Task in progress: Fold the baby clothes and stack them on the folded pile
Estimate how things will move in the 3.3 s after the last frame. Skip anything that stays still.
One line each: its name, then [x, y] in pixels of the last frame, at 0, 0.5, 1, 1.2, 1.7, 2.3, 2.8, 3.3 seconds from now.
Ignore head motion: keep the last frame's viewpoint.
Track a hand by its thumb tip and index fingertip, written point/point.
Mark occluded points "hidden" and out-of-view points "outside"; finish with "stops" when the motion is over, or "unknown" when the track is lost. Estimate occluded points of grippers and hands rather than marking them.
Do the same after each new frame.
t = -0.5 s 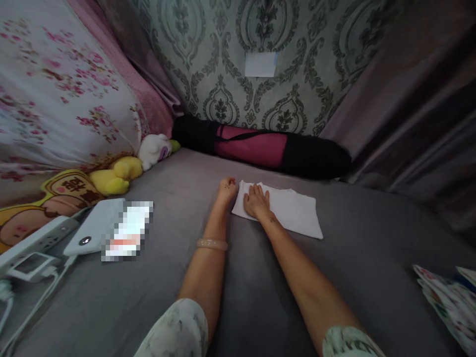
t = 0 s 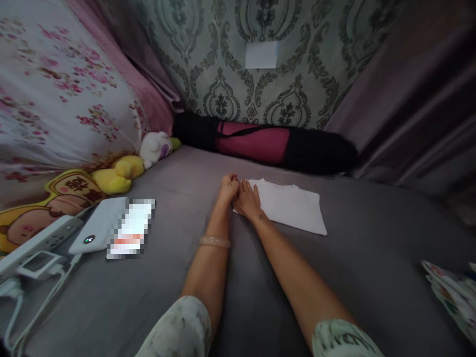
left hand: [234, 179]/[238, 175] [244, 178]/[248, 173] [259, 187]/[262, 182] [258, 190]/[264, 183] [264, 192]/[266, 185] [265, 194]/[266, 187] [263, 191]/[264, 184] [262, 189]/[258, 185]
right hand: [235, 191]/[239, 182] [257, 188]/[257, 179] [259, 196]/[261, 186] [268, 192]/[267, 183] [275, 199]/[276, 190] [290, 202]/[294, 193] [299, 198]/[303, 190] [301, 196]/[298, 194]

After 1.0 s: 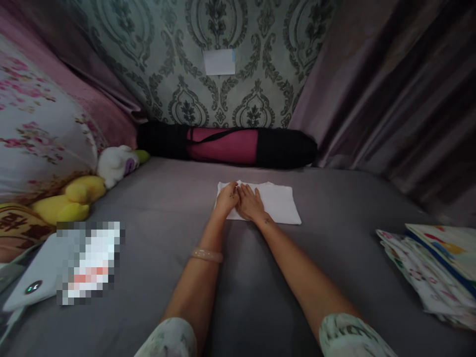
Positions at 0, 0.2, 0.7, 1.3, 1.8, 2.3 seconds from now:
right hand: [236, 198]/[238, 187] [243, 193]/[242, 184] [251, 199]/[252, 189] [266, 199]/[269, 190] [273, 194]/[276, 186] [275, 192]/[273, 190]

